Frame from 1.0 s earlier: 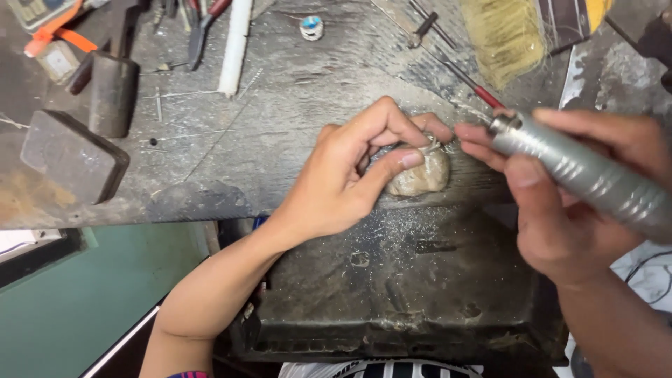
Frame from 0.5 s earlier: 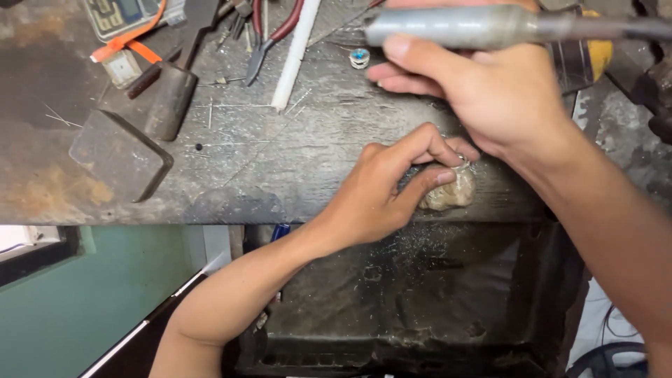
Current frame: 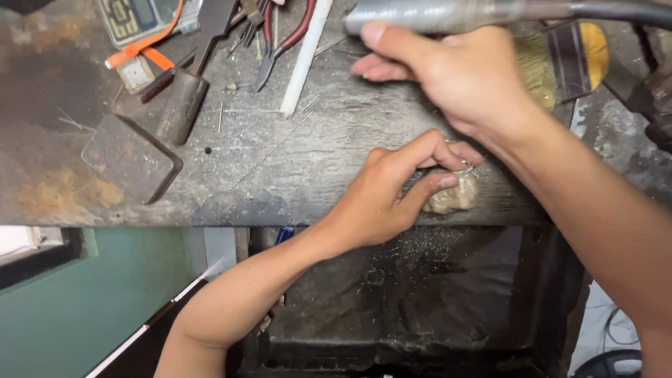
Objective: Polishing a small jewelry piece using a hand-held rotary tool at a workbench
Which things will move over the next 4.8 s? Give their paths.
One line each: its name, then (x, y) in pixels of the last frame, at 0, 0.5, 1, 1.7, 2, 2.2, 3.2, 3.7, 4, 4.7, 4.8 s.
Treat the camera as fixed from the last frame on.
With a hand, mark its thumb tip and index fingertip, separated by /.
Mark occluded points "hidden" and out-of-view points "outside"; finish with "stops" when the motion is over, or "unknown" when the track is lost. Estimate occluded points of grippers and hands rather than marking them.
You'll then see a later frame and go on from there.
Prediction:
grey metal rotary tool handpiece: (441, 14) (644, 157) (598, 238) (585, 241) (583, 242) (582, 244) (580, 239) (582, 244) stops
plain silver ring: (464, 167) (469, 164) (478, 166) stops
left hand: (451, 178)/(451, 174) (453, 173)/(458, 172) (465, 170)/(461, 179) (460, 165)/(457, 179) (464, 166)/(457, 180) (462, 168)/(458, 180) (469, 166)/(447, 181) (466, 170)/(450, 180) stops
right hand: (362, 34)/(361, 37) (585, 141)/(590, 116) (532, 220)/(563, 196) (502, 218)/(529, 190) (498, 220)/(527, 191) (494, 216)/(530, 191) (495, 215)/(528, 188) (503, 220)/(534, 190) (487, 221)/(525, 190) (496, 214)/(537, 190) (488, 210)/(532, 186)

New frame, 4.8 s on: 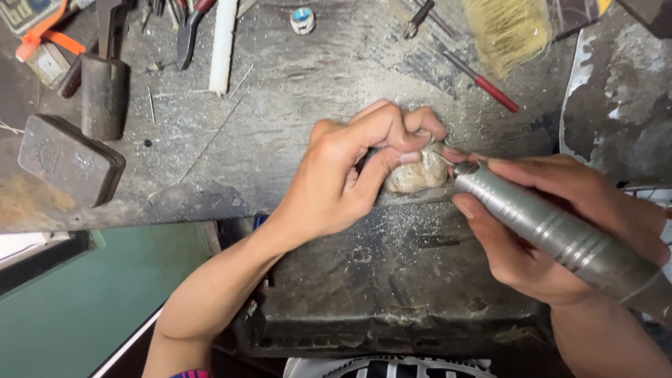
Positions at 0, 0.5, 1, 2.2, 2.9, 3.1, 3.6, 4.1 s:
grey metal rotary tool handpiece: (556, 231) (553, 234) (569, 222) (555, 222) (554, 222) (555, 222) (556, 216) (555, 207)
plain silver ring: (427, 139) (428, 143) (423, 136) (402, 115) (400, 111) (403, 112) (411, 129) (414, 133)
left hand: (410, 143)/(403, 160) (414, 146)/(396, 164) (416, 148)/(403, 144) (396, 126)/(410, 94) (386, 116)/(405, 95) (391, 119)/(407, 94) (410, 146)/(408, 95) (410, 150)/(411, 100)
right hand: (453, 190)/(502, 159) (450, 196)/(492, 165) (486, 201)/(519, 157) (474, 200)/(491, 163) (479, 199)/(509, 160) (482, 204)/(520, 158) (478, 197)/(486, 150) (477, 189)/(480, 157)

